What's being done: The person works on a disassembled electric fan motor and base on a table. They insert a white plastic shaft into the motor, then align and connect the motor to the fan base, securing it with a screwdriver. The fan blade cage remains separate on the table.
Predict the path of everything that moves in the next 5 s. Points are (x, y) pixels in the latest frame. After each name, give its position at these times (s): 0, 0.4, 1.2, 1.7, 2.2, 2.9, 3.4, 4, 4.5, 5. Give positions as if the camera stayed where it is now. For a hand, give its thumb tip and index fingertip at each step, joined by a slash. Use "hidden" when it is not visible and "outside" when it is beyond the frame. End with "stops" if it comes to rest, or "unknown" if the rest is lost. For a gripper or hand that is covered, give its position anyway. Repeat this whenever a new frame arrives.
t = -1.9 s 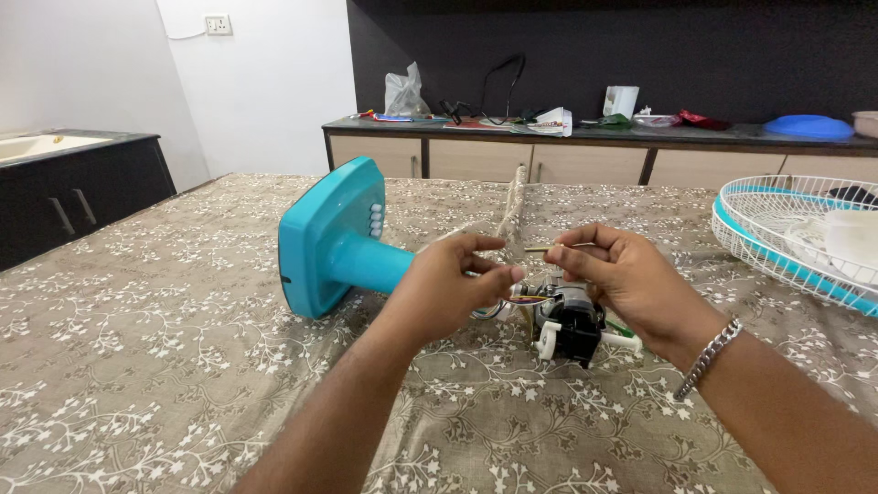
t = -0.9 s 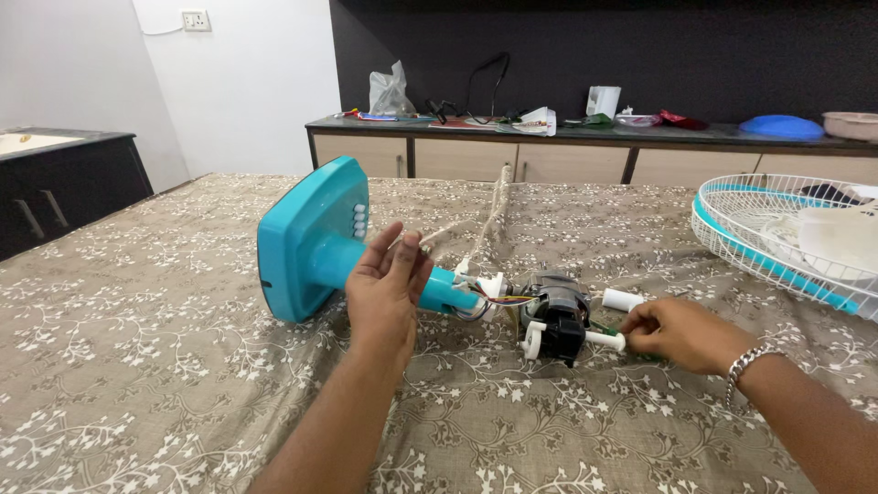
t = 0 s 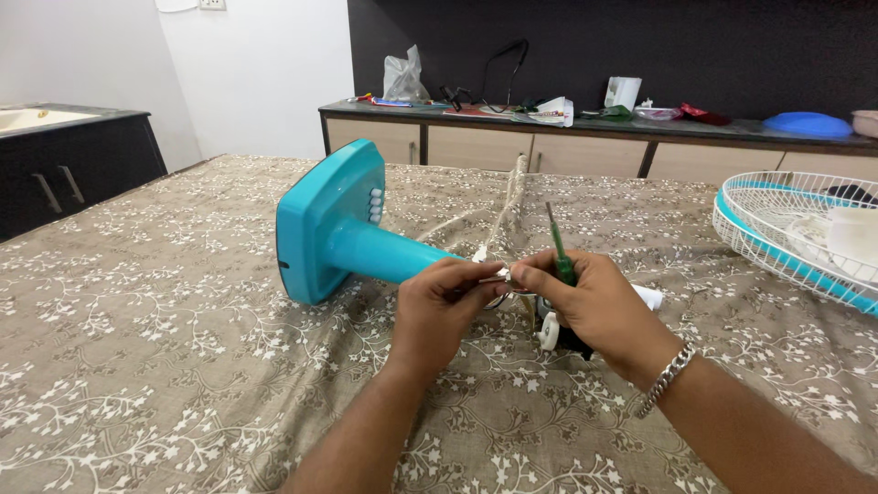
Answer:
green-handled screwdriver: (560, 251) (565, 255) (524, 268) (516, 286) (491, 276) (494, 240) (496, 268) (485, 278) (488, 280) (493, 279)
long metal screw: (499, 280) (508, 284) (455, 275) (466, 279) (433, 238) (426, 206) (430, 243) (417, 240) stops
left hand: (495, 289)/(498, 267) (511, 301)/(509, 279) (468, 274)/(465, 267) (475, 288)/(476, 270) (429, 243)/(428, 235) (422, 212)/(413, 199) (427, 245)/(428, 233) (415, 243)/(432, 237) (423, 249)/(444, 248) (417, 245)/(439, 247)
right hand: (522, 272)/(513, 283) (523, 285)/(520, 289) (525, 275)/(501, 282) (508, 278)/(487, 302) (498, 270)/(468, 269) (506, 233)/(508, 237) (512, 260)/(513, 272) (504, 271)/(470, 292) (495, 280)/(481, 290) (488, 287)/(481, 283)

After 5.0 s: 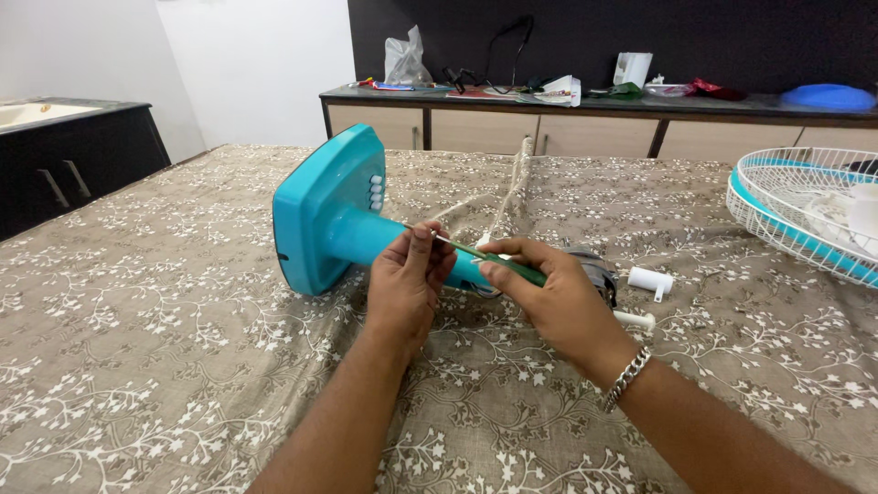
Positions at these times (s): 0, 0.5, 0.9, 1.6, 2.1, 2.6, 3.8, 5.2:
green-handled screwdriver: (492, 259) (497, 256) (495, 253) (493, 253) (500, 255) (494, 259) (477, 273) (478, 286)
right hand: (490, 270)/(484, 266) (496, 262)/(487, 261) (505, 253)/(510, 262) (498, 268)/(496, 250) (503, 262)/(506, 244) (518, 240)/(514, 244) (489, 277)/(485, 289) (481, 281)/(472, 290)

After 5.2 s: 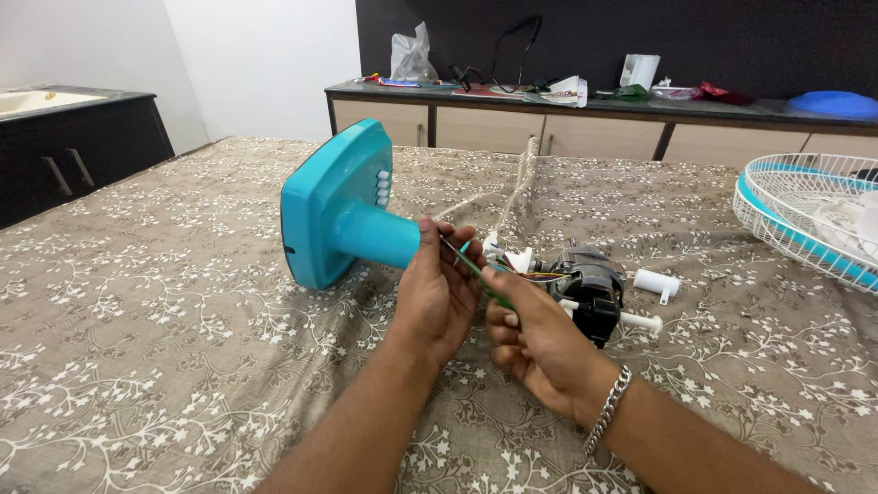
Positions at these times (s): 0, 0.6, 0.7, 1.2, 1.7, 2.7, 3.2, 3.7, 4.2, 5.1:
right hand: (490, 279)/(480, 287) (498, 268)/(475, 291) (496, 282)/(481, 294) (501, 274)/(488, 309) (489, 281)/(502, 302) (497, 280)/(490, 295) (495, 281)/(495, 292) (498, 277)/(492, 304) (495, 282)/(487, 304) (492, 282)/(484, 300)

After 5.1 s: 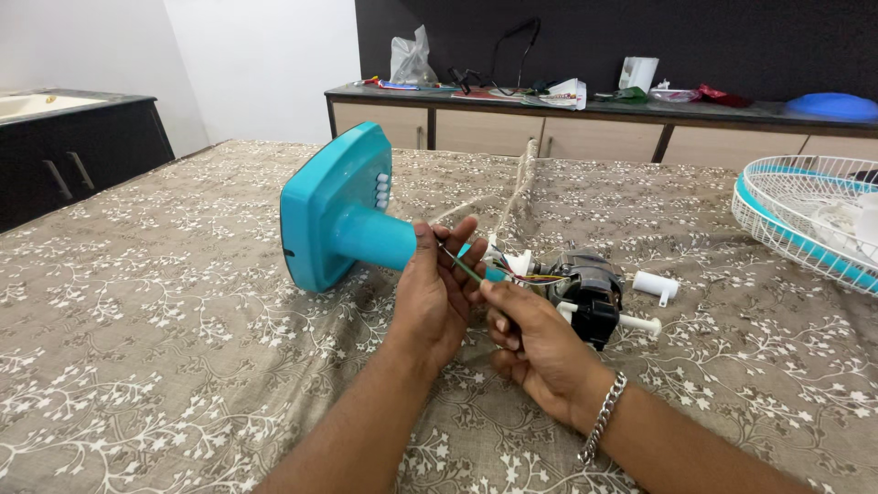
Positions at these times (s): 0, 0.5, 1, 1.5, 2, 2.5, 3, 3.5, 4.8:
green-handled screwdriver: (483, 284) (480, 286) (467, 298) (475, 295) (480, 295) (476, 293) (484, 289) (483, 293) (488, 297)
right hand: (491, 285)/(483, 303) (490, 290)/(485, 292) (493, 285)/(465, 319) (488, 293)/(478, 312) (493, 288)/(475, 312) (492, 289)/(470, 311) (494, 287)/(479, 302) (490, 289)/(485, 302) (493, 287)/(476, 299)

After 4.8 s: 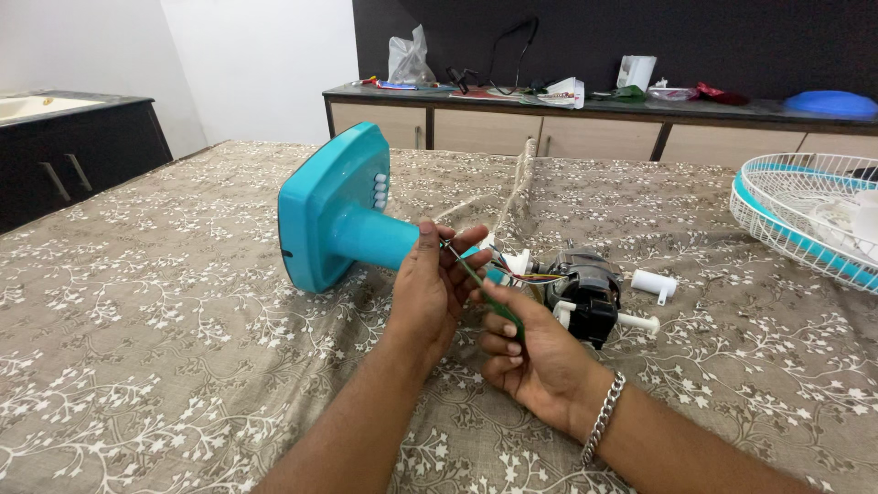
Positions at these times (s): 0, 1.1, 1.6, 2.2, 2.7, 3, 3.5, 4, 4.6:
long metal screw: (440, 240) (444, 243) (441, 251) (441, 249) (441, 245) (440, 246) (450, 246) stops
left hand: (420, 226)/(448, 240) (425, 227)/(452, 239) (420, 224)/(444, 243) (422, 227)/(447, 243) (420, 229)/(449, 244) (422, 230)/(449, 244) (434, 230)/(461, 246) (438, 229)/(464, 246) (442, 229)/(469, 251)
right hand: (493, 287)/(476, 298) (501, 280)/(478, 297) (496, 284)/(495, 310) (500, 285)/(464, 295) (492, 287)/(470, 300) (493, 287)/(470, 302) (490, 292)/(470, 299) (494, 286)/(486, 314) (494, 288)/(473, 297)

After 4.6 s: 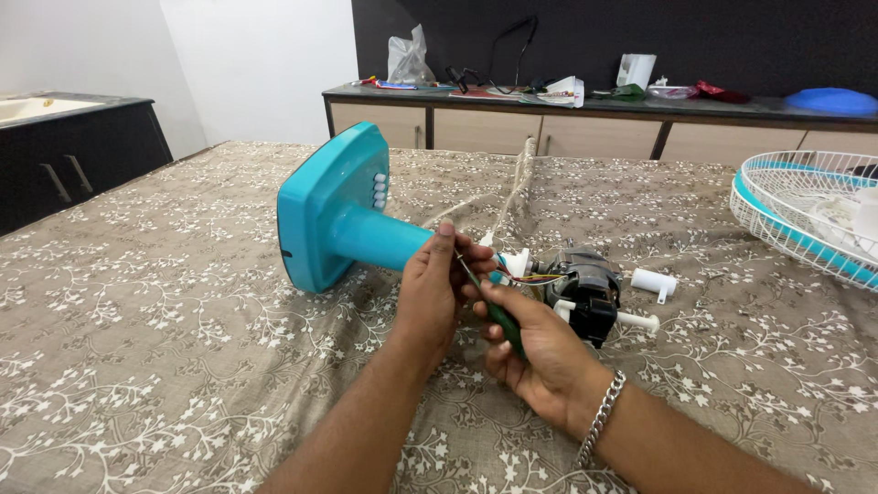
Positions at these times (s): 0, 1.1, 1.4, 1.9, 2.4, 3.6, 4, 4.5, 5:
green-handled screwdriver: (490, 305) (496, 314) (496, 313) (497, 311) (501, 317) (499, 324) (509, 326) (531, 317) (544, 302)
long metal screw: (454, 248) (457, 253) (459, 253) (460, 249) (463, 254) (466, 256) (470, 255) (489, 258) (497, 257)
left hand: (440, 227)/(467, 249) (445, 228)/(470, 251) (444, 229)/(471, 249) (442, 227)/(469, 246) (447, 233)/(474, 254) (453, 228)/(477, 255) (452, 230)/(479, 251) (474, 245)/(503, 240) (481, 257)/(479, 221)
right hand: (492, 286)/(471, 295) (491, 288)/(480, 289) (485, 291)/(490, 286) (494, 282)/(477, 294) (497, 279)/(470, 297) (497, 282)/(481, 296) (478, 294)/(487, 292) (506, 264)/(491, 284) (509, 268)/(508, 269)

